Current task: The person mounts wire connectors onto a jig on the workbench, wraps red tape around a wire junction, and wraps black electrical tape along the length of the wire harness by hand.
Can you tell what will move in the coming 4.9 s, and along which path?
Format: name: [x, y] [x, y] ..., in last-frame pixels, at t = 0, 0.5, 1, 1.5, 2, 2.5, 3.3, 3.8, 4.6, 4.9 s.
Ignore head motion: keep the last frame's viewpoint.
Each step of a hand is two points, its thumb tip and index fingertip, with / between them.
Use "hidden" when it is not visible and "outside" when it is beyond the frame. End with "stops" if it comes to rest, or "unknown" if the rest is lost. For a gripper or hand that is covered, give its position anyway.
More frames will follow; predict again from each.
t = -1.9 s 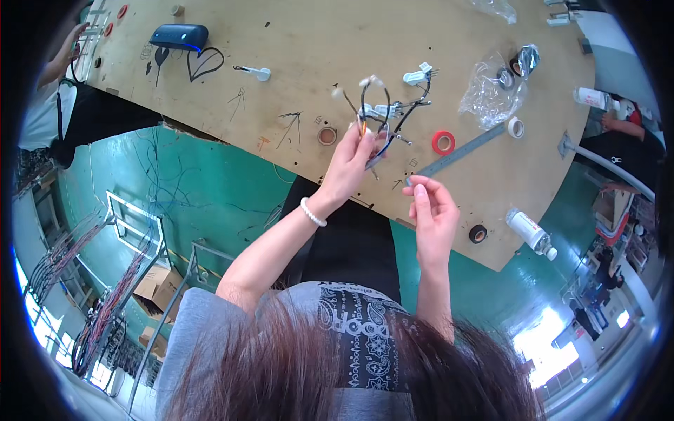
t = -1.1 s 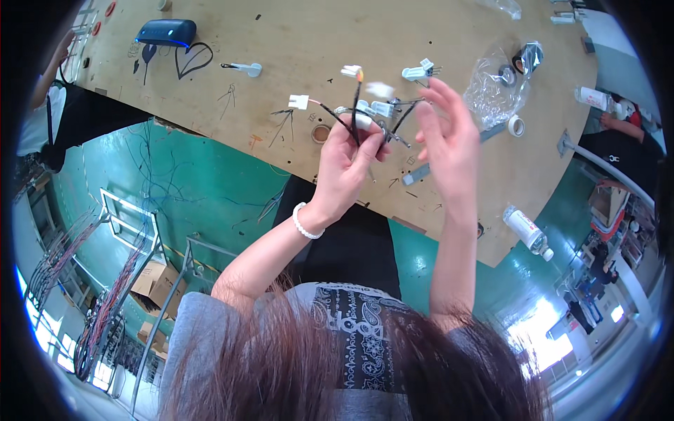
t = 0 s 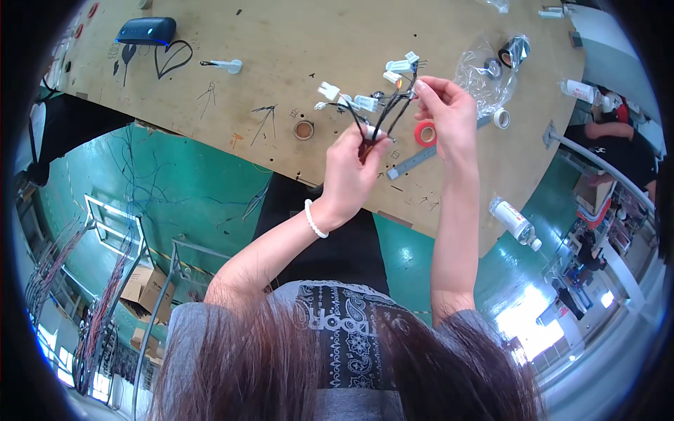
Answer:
wire harness with white connectors: [379, 132] [353, 151] [345, 155] [338, 149] [340, 158] [360, 149] [372, 137] stops
left hand: [383, 142]/[375, 141] [342, 158]/[330, 144] [331, 188]/[318, 174] [315, 132]/[309, 127] [325, 134]/[333, 134] [353, 155]/[353, 148] [377, 147]/[368, 145] [372, 144]/[362, 132] stops
right hand: [419, 82]/[417, 80] [408, 157]/[407, 151] [350, 143]/[341, 141] [347, 138]/[336, 132] [384, 159]/[387, 152] [356, 165]/[360, 147] [389, 112]/[384, 96] [384, 118]/[380, 104] [387, 111]/[378, 97] [396, 122]/[385, 100]

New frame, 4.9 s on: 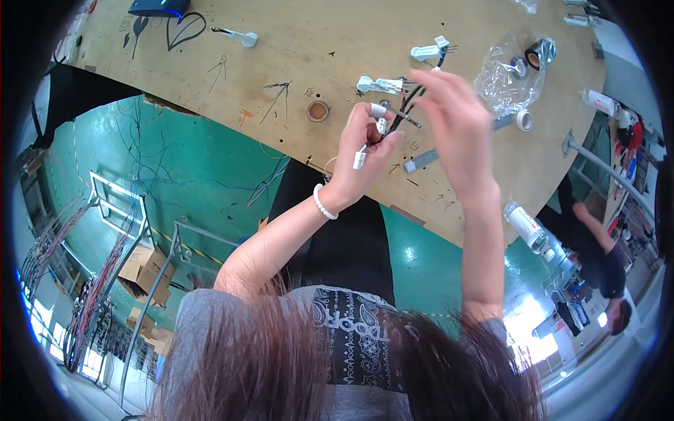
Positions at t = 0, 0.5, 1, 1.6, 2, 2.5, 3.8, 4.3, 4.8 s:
wire harness with white connectors: [394, 124] [401, 118] [397, 115] [393, 125] [392, 124] [391, 127] [380, 140] [379, 133] [381, 126]
left hand: [397, 134]/[386, 122] [397, 137]/[388, 130] [397, 126]/[385, 128] [404, 148]/[385, 123] [400, 142]/[386, 121] [404, 129]/[389, 116] [365, 166]/[363, 172] [341, 163]/[338, 150] [390, 79]/[397, 65]
right hand: [424, 106]/[415, 81] [428, 110]/[437, 93] [418, 97]/[403, 79] [413, 143]/[412, 127] [436, 115]/[432, 99] [405, 88]/[388, 81] [405, 113]/[388, 112] [390, 118]/[370, 123] [383, 119]/[363, 124]

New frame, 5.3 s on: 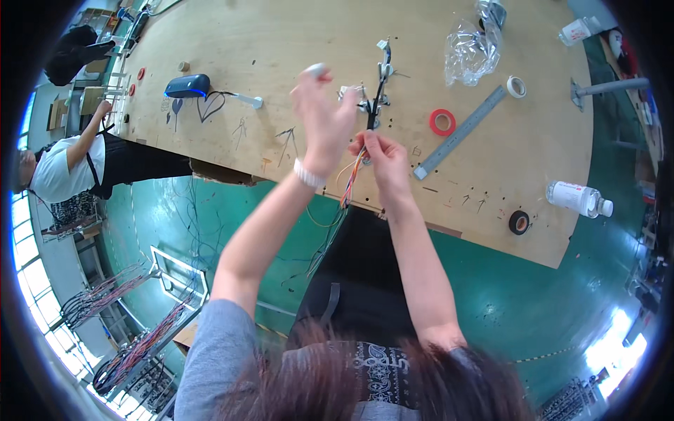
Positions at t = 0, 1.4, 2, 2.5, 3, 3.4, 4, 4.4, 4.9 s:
wire harness with white connectors: [369, 131] [378, 115] [381, 115] [378, 119] [379, 117] [378, 123] [379, 122] [374, 118] [372, 126]
black electrical tape roll: [319, 143] [319, 143] [299, 139] [384, 138] [386, 132] [389, 134] [363, 130] [363, 132] [394, 135]
left hand: [348, 88]/[332, 74] [378, 121]/[381, 130] [386, 136]/[379, 126] [363, 128]/[361, 127] [371, 135]/[375, 136] [372, 139]/[372, 139] [372, 135]/[378, 148] [360, 124]/[374, 146] [371, 135]/[370, 145]
right hand: [368, 131]/[356, 139] [381, 222]/[382, 208] [299, 149]/[305, 147] [384, 140]/[387, 142] [392, 130]/[395, 134] [389, 136]/[392, 131] [385, 140]/[386, 135] [368, 137]/[360, 128] [386, 139]/[397, 129]

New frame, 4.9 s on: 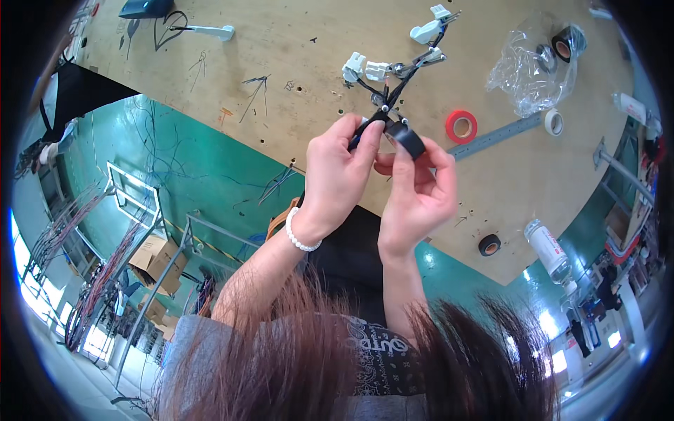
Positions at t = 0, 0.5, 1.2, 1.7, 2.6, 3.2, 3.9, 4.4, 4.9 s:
black electrical tape roll: [406, 140] [365, 109] [389, 141] [368, 104] [357, 113] [351, 143] [374, 167] [349, 122] [333, 141]
left hand: [377, 128]/[370, 138] [368, 113]/[374, 148] [378, 155]/[373, 143] [370, 112]/[375, 153] [365, 111]/[369, 155] [368, 156]/[363, 149] [358, 154]/[355, 158] [352, 131]/[364, 154] [363, 172]/[347, 165]
right hand: [397, 148]/[415, 137] [389, 148]/[413, 137] [391, 148]/[410, 136] [384, 141]/[403, 129] [402, 148]/[395, 132] [366, 155]/[368, 137] [389, 167]/[382, 162] [402, 130]/[385, 118] [355, 148]/[350, 148]

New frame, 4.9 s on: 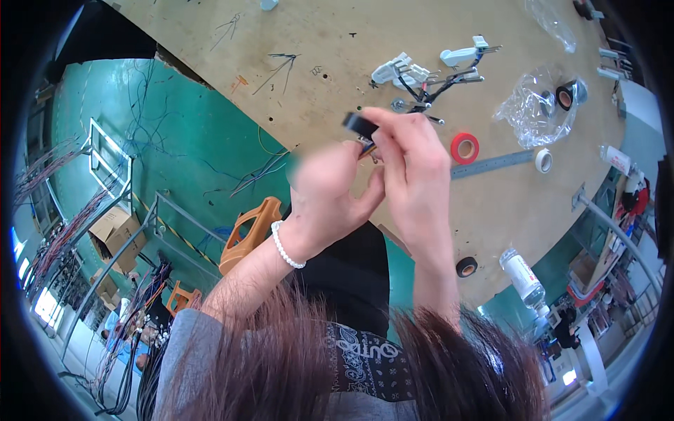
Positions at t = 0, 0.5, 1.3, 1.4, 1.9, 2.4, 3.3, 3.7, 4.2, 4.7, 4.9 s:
wire harness with white connectors: [415, 111] [397, 124] [395, 125] [395, 125] [424, 105] [375, 143] [321, 203] [309, 251] [280, 237] [297, 224] [290, 215]
black electrical tape roll: [361, 126] [374, 135] [356, 123] [358, 119] [340, 134] [388, 154] stops
left hand: [377, 166]/[362, 157] [363, 130]/[357, 168] [365, 133]/[357, 166] [362, 123]/[356, 158] [353, 153]/[342, 162] [337, 170]/[331, 189] [275, 247]/[280, 237] [226, 275]/[223, 270] [213, 322]/[211, 321] [211, 306]/[207, 302] [209, 299]/[205, 294]
right hand: [381, 138]/[374, 138] [394, 139]/[373, 131] [398, 150]/[393, 127] [374, 144]/[368, 118] [362, 144]/[356, 123] [368, 187]/[357, 178] [307, 219]/[288, 226] [327, 250]/[308, 265] [297, 229]/[281, 229] [270, 263]/[256, 252] [319, 198]/[303, 183]

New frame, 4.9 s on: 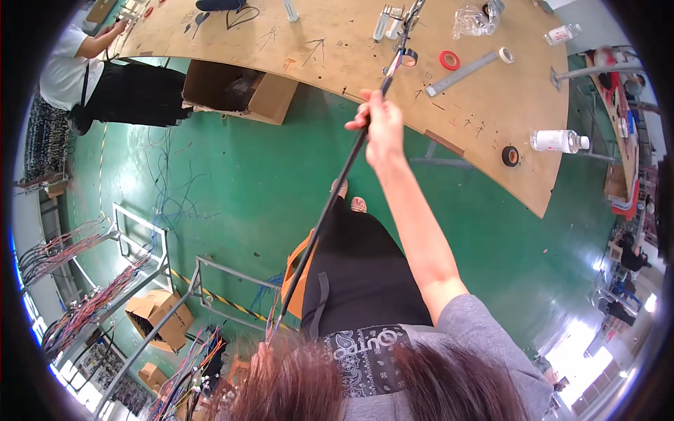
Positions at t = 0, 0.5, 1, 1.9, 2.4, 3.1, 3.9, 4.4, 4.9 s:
wire harness with white connectors: [353, 156] [358, 131] [369, 133] [377, 65] [376, 64] [384, 47] [385, 50] [378, 55] [382, 55]
black electrical tape roll: [409, 58] [409, 58] [409, 58] [409, 58] [371, 49] [372, 62] [377, 43] [390, 68] [370, 49]
left hand: [278, 320]/[273, 317] [262, 291]/[257, 284] [250, 271]/[247, 262] [379, 67]/[381, 79] [376, 64]/[376, 80] [374, 52]/[375, 58] [377, 50]/[377, 64] [372, 57]/[365, 72] [375, 48]/[368, 72]
right hand: [375, 91]/[359, 96] [383, 55]/[370, 64] [384, 64]/[373, 72] [379, 83]/[380, 86] [376, 45]/[379, 45] [370, 75]/[365, 69] [379, 72]/[380, 68] [389, 75]/[390, 70] [398, 71]/[393, 66]

